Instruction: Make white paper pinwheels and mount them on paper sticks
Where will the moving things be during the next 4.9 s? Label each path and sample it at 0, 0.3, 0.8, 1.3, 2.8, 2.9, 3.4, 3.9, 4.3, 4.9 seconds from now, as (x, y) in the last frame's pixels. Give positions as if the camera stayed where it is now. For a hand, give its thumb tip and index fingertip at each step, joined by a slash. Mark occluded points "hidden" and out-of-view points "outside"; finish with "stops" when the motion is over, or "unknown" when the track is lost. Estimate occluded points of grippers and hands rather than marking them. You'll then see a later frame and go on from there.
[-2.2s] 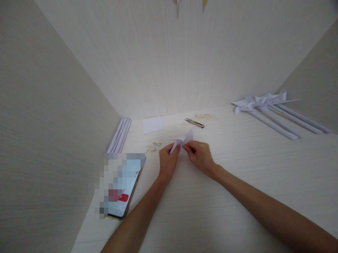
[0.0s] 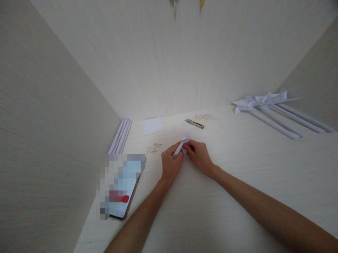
right hand: (184, 143)/(184, 151) (182, 143)/(186, 154) (184, 145)/(184, 151) (183, 145)/(186, 153) (184, 141)/(184, 143) (183, 142)/(183, 142) (184, 141)/(184, 145) (184, 142)/(185, 149) (184, 144)/(185, 151) (187, 146)/(187, 151)

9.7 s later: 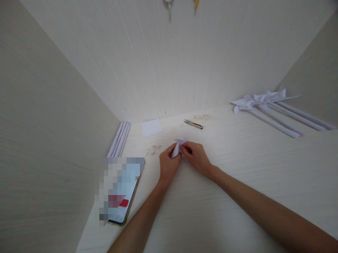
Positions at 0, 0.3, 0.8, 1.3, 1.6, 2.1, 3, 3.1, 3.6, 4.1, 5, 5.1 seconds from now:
left hand: (180, 152)/(180, 143) (181, 152)/(181, 143) (182, 153)/(183, 144) (178, 148)/(176, 142) (177, 147)/(176, 145) (177, 147)/(176, 147) (175, 147)/(176, 147) (175, 147)/(176, 147) (176, 146)/(176, 149) (177, 147)/(176, 145) (180, 148)/(179, 144) (180, 148)/(178, 145)
right hand: (181, 148)/(182, 153) (181, 148)/(183, 154) (182, 147)/(182, 153) (187, 139)/(187, 144) (187, 139)/(188, 144) (189, 138)/(189, 143) (188, 138)/(189, 142) (188, 138)/(188, 142) (187, 139)/(188, 143) (187, 141)/(188, 144) (178, 151)/(176, 143) (179, 150)/(176, 143)

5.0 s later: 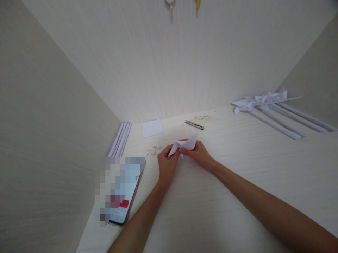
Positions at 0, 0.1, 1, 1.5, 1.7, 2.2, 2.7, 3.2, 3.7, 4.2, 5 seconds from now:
white paper pinwheel head: (182, 145) (183, 145) (200, 152) (197, 148) (198, 147) (201, 144) (201, 144) (201, 144) (203, 142) (202, 145) (201, 146)
rolled white paper stick: hidden hidden hidden hidden hidden hidden hidden (125, 134) (178, 181) (181, 186) (184, 186)
left hand: (180, 149)/(180, 145) (180, 149)/(178, 146) (177, 153)/(177, 152) (179, 157)/(181, 156) (158, 149)/(160, 149) (119, 139)/(124, 140) (122, 139)/(123, 139) (129, 135)/(131, 136) (182, 149)/(185, 147) (193, 156)/(187, 146) (192, 154)/(195, 150)
right hand: (179, 151)/(176, 143) (180, 151)/(177, 144) (197, 152)/(197, 148) (196, 150)/(195, 145) (198, 147)/(197, 142) (201, 145)/(202, 141) (200, 145)/(202, 141) (200, 145)/(203, 141) (201, 144)/(204, 141) (200, 146)/(198, 145) (200, 147)/(197, 146)

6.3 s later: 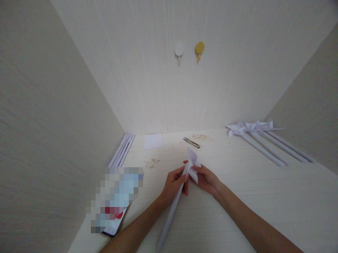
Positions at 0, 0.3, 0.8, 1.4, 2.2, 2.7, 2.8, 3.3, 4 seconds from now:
white paper pinwheel head: (193, 164) (193, 166) (191, 167) (180, 158) (174, 151) (252, 130) (271, 131) (302, 132) (290, 136)
rolled white paper stick: (175, 202) (175, 203) (176, 205) (173, 201) (188, 191) (278, 169) (298, 167) (326, 159) (312, 160)
left hand: (189, 174)/(193, 170) (190, 174)/(194, 173) (191, 174)/(192, 180) (181, 165)/(180, 175) (177, 164)/(179, 164) (181, 166)/(184, 167) (182, 167)/(184, 168) (185, 169)/(186, 170) (186, 170)/(186, 171)
right hand: (193, 166)/(187, 163) (193, 168)/(188, 165) (192, 166)/(190, 166) (198, 156)/(195, 163) (188, 194)/(194, 198) (273, 170)/(286, 178) (296, 170)/(307, 177) (333, 169)/outside (320, 166)/(326, 171)

